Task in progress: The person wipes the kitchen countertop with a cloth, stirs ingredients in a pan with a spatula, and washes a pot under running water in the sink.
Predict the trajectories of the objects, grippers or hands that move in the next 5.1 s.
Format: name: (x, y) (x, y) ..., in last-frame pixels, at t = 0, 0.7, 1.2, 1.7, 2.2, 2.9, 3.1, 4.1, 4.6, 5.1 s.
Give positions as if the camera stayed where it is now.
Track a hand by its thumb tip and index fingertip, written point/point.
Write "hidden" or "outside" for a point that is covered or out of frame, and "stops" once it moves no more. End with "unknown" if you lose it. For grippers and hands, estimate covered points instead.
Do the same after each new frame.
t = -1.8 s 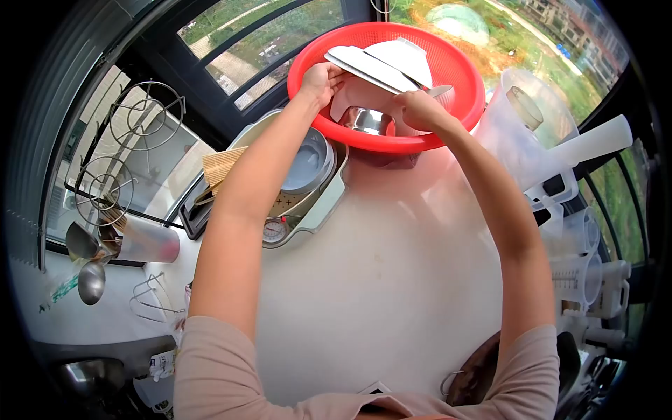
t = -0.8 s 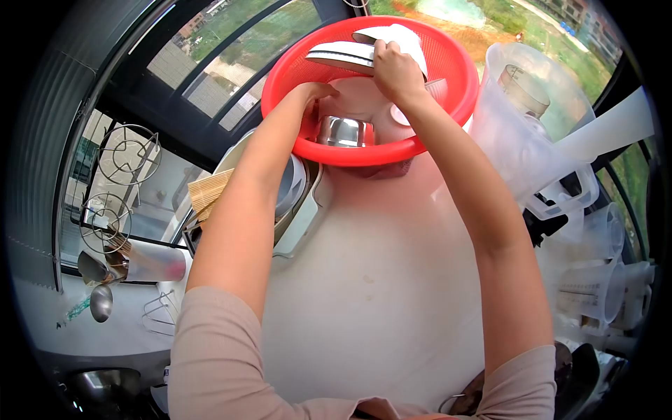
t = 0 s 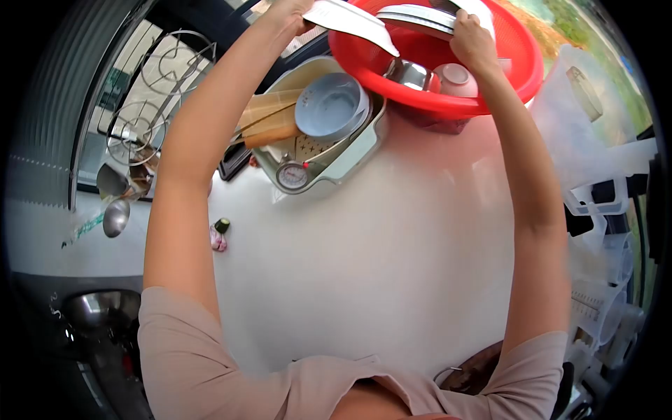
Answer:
white ribbed square dish: (352, 23) (175, 330) (179, 393) (147, 364) (152, 324) (150, 341) stops
stack of dark-rimmed white plates: (418, 20) (402, 54) hidden hidden hidden hidden hidden hidden hidden hidden
pair of dark chopsticks: hidden hidden hidden hidden hidden hidden hidden (138, 352) (153, 363) (147, 368)
small steel bowl with green scraps: hidden hidden hidden hidden hidden hidden hidden (141, 348) (142, 360) (147, 365)
left hand: outside/(330, 2) (144, 355)/(145, 338) (169, 412)/(166, 406) (164, 402)/(167, 398) (173, 412)/(175, 409) (164, 403)/(165, 402) (157, 396)/(159, 395) (142, 352)/(141, 351) (141, 363)/(141, 360) (147, 368)/(147, 366)
right hand: (459, 28)/(463, 20) (448, 39)/(450, 14) (172, 393)/(179, 392) (144, 364)/(145, 364) (149, 325)/(150, 322) (123, 355)/(120, 351) (127, 366)/(125, 364) (141, 358)/(141, 356) (155, 370)/(156, 368) (157, 370)/(152, 365)

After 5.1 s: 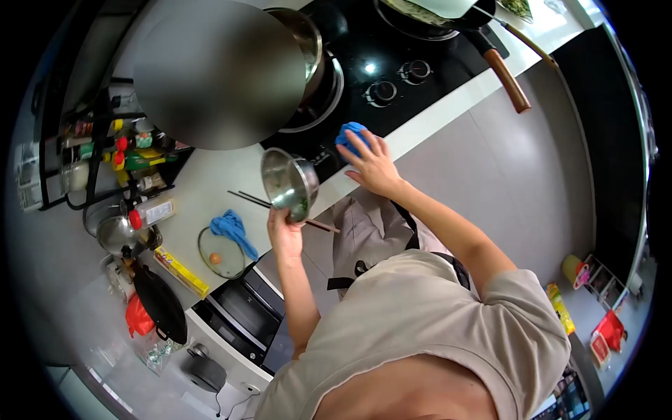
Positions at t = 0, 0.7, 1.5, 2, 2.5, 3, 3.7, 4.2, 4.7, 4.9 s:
pair of dark chopsticks: (281, 210) (299, 202) (428, 159) (527, 125) (554, 71) (573, 41) hidden hidden hidden hidden
small steel bowl with green scraps: (289, 184) (312, 180) (458, 164) (542, 133) (567, 84) (578, 47) hidden hidden hidden hidden
blue cleaning cloth: (353, 138) (488, 37) (489, 50) (499, 25) (528, 9) (548, 1) hidden hidden hidden hidden
left hand: (284, 207)/(283, 194) (305, 201)/(304, 191) (440, 169)/(443, 163) (534, 136)/(534, 133) (560, 79)/(560, 76) (577, 48)/(577, 46) unknown
right hand: (352, 172)/(344, 148) (480, 39)/(485, 29) (505, 64)/(500, 46) (519, 37)/(510, 24) (543, 16)/(537, 5) (561, 9)/(556, 1) unknown

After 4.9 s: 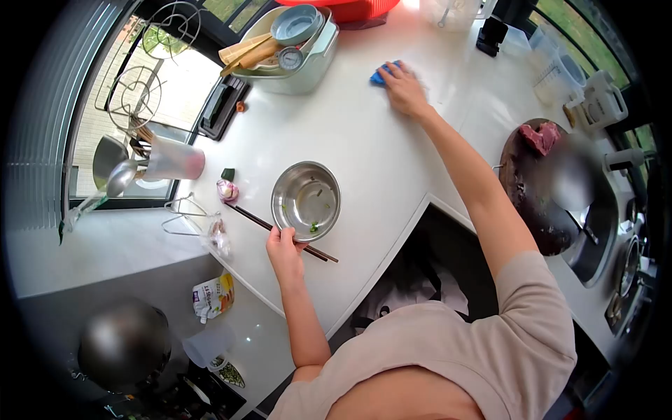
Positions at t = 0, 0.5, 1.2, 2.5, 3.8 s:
pair of dark chopsticks: (279, 232) (306, 209) (356, 193) (610, 325) hidden
small steel bowl with green scraps: (306, 201) (331, 176) (389, 168) (620, 321) (631, 323)
blue cleaning cloth: (383, 73) (393, 122) (466, 118) (612, 325) hidden
crumpled clear plastic wrap: (417, 82) (427, 117) (491, 135) (610, 331) hidden
left hand: (290, 229)/(293, 224) (316, 205)/(318, 202) (364, 189)/(365, 187) (620, 314)/(619, 314) unknown
right hand: (394, 85)/(382, 69) (405, 139)/(391, 122) (464, 135)/(462, 115) (605, 330)/(609, 322) unknown

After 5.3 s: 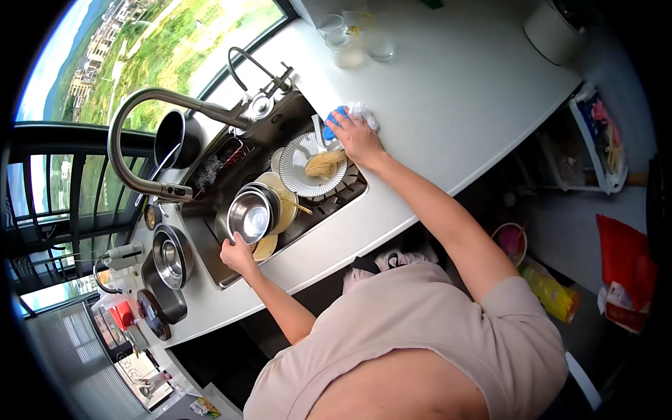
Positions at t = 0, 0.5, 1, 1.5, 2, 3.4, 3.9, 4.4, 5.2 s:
pair of dark chopsticks: hidden hidden hidden (358, 117) (410, 137) (327, 181) stops
blue cleaning cloth: (335, 123) (301, 63) (351, 136) (371, 152) (408, 164) (375, 164) (249, 102) (278, 158) (256, 172)
crumpled clear plastic wrap: (362, 114) (326, 64) (380, 130) (536, 231) (523, 262) hidden hidden hidden hidden
steel gooseneck faucet: (128, 118) (128, 118) (128, 118) (128, 118) (128, 118) (128, 118) (142, 137) (162, 121) (201, 162)
left hand: (235, 233)/(228, 241) (227, 228)/(221, 232) (319, 152)/(313, 147) (379, 149)/(358, 137) (419, 163)/(399, 151) (322, 176)/(327, 172) (222, 203)/(203, 207) (243, 189)/(230, 176) (254, 171)/(264, 160)
right hand: (344, 137)/(330, 124) (301, 72)/(296, 61) (358, 151)/(348, 131) (534, 232)/(541, 223) (532, 257)/(534, 251) (387, 171)/(380, 155) (253, 119)/(240, 115) (265, 155)/(255, 149) (241, 184)/(240, 179)

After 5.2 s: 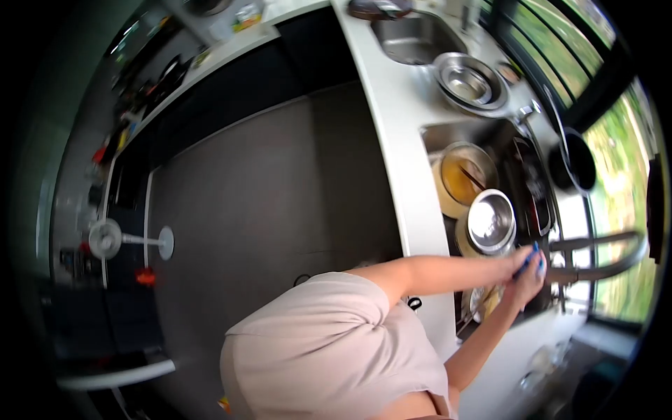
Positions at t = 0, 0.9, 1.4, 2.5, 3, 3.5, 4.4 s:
small shiny steel bowl: (490, 220) (490, 220) (491, 228) (458, 173) (463, 178) stops
blue cleaning cloth: (530, 260) (527, 283) (515, 263) (516, 267) (522, 265) (509, 271) (515, 271)
left hand: (528, 254)/(527, 260) (547, 260)/(536, 254) (478, 253)/(472, 253) (457, 177)/(458, 179) (529, 249)/(531, 263) (521, 250)/(519, 259) (520, 253)/(523, 264)
right hand: (537, 254)/(537, 249) (529, 279)/(529, 275) (531, 266)/(520, 268) (529, 265)/(522, 265) (525, 260)/(521, 270) (535, 277)/(522, 277) (575, 286)/(575, 283)

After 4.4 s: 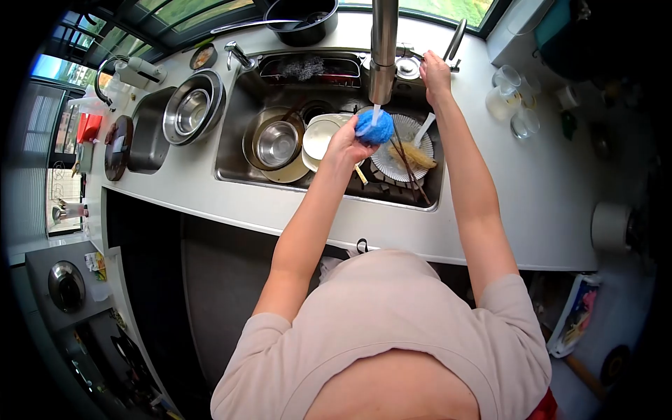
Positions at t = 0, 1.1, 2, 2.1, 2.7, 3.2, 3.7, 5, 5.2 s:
blue cleaning cloth: (374, 126) (373, 120) (353, 136) (342, 136) (316, 132) (257, 128) (189, 148) (146, 150) (169, 175)
stack of large steel mixing bowls: (193, 108) (193, 108) (193, 108) (192, 109) (259, 119) (256, 138) (261, 140) stops
left hand: (354, 115)/(370, 114) (390, 142)/(381, 135) (204, 123)/(228, 135) (193, 124)/(208, 126) (251, 156)/(258, 149) (247, 148)/(256, 158) (189, 161)/(183, 142) (136, 160)/(133, 156) (153, 178)/(156, 172)
right hand: (423, 52)/(424, 49) (356, 111)/(359, 122) (355, 104)/(352, 114) (347, 105)/(343, 113) (319, 106)/(315, 111) (267, 135)/(250, 110) (172, 144)/(166, 130) (146, 143)/(137, 133) (186, 195)/(180, 180)

